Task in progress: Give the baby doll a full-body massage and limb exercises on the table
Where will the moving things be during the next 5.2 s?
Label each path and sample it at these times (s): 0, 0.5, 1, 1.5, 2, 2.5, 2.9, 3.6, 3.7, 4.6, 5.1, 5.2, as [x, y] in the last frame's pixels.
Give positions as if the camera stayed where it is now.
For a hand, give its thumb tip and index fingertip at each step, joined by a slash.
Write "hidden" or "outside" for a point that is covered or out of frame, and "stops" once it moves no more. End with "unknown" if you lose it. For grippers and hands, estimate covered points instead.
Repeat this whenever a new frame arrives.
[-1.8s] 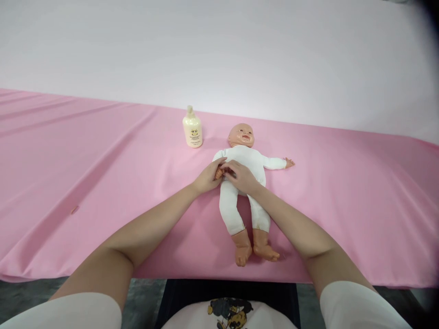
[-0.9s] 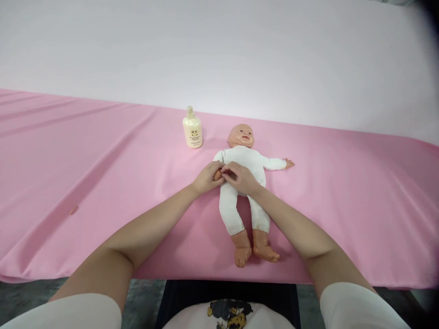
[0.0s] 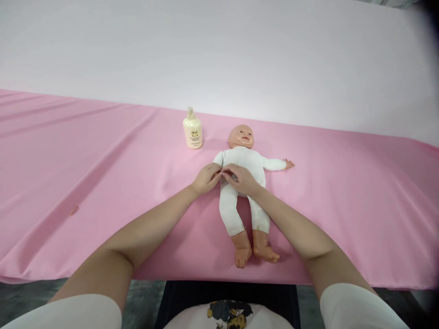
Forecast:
left hand: [222, 173]/[223, 175] [215, 165]/[221, 164] [186, 157]/[193, 153] [199, 161]/[205, 154] [246, 284]/[261, 257] [248, 254]/[254, 252] [245, 254]/[255, 258] [244, 258]/[254, 259] [244, 258]/[254, 258] [242, 267]/[255, 279] [245, 266]/[251, 241] [245, 264]/[249, 239]
right hand: [224, 175]/[221, 175] [224, 175]/[217, 171] [224, 176]/[220, 179] [239, 208]/[222, 212] [239, 243]/[225, 224] [245, 248]/[237, 219] [246, 252]/[240, 225] [250, 250]/[243, 228] [251, 249]/[247, 229] [242, 256]/[240, 252] [245, 253]/[247, 249] [244, 253]/[247, 249]

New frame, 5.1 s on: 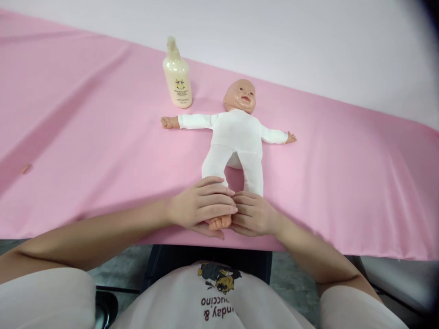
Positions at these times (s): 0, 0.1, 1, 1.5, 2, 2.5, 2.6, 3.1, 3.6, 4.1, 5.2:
left hand: [225, 237]/[234, 215] [226, 236]/[233, 213] [227, 230]/[233, 226] [223, 229]/[227, 209] [222, 239]/[226, 215] [223, 243]/[231, 214] [225, 241]/[234, 212] [224, 235]/[232, 214] [219, 227]/[222, 226] [226, 245]/[229, 234] [222, 230]/[219, 227]
right hand: [227, 225]/[230, 221] [226, 225]/[230, 221] [227, 221]/[225, 216] [230, 218]/[226, 217] [228, 217]/[224, 215] [226, 221]/[226, 217] [226, 221]/[227, 216] [230, 224]/[230, 214] [229, 218]/[228, 214] [226, 233]/[223, 225] [237, 196]/[247, 205]

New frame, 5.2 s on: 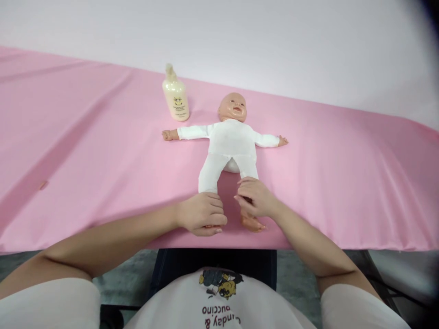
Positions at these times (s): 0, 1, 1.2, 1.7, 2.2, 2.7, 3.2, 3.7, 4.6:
left hand: [223, 230]/[220, 228] [224, 229]/[239, 203] [223, 223]/[240, 203] [223, 212]/[237, 206] [225, 224]/[234, 224] [227, 227]/[239, 227] [223, 224]/[235, 219] [221, 213]/[234, 211] [222, 221]/[234, 221]
right hand: [235, 198]/[245, 206] [250, 204]/[236, 193] [239, 214]/[228, 196] [230, 219]/[237, 203] [238, 216]/[239, 211] [242, 209]/[232, 213] [233, 223]/[236, 185] [231, 204]/[226, 196] [244, 213]/[243, 207]

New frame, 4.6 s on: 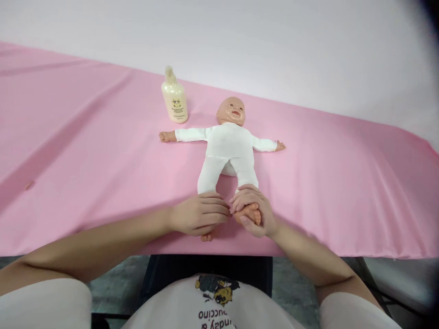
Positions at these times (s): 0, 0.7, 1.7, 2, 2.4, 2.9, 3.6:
left hand: [218, 226]/[230, 226] [220, 233]/[235, 229] [218, 225]/[228, 224] [214, 207]/[227, 209] [214, 194]/[225, 195] [217, 187]/[226, 188] [230, 104]/[221, 101]
right hand: [240, 218]/[239, 213] [251, 198]/[233, 212] [230, 218]/[227, 208] [226, 212]/[230, 209] [227, 233]/[227, 221] [224, 230]/[225, 226] [224, 216]/[222, 221]

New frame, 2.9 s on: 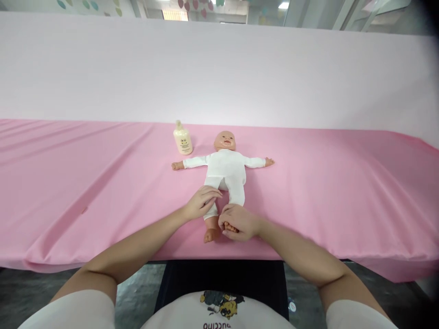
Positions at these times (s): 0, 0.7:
left hand: [216, 199]/[223, 199] [222, 136]/[216, 135]
right hand: [222, 233]/[224, 231] [221, 220]/[221, 227]

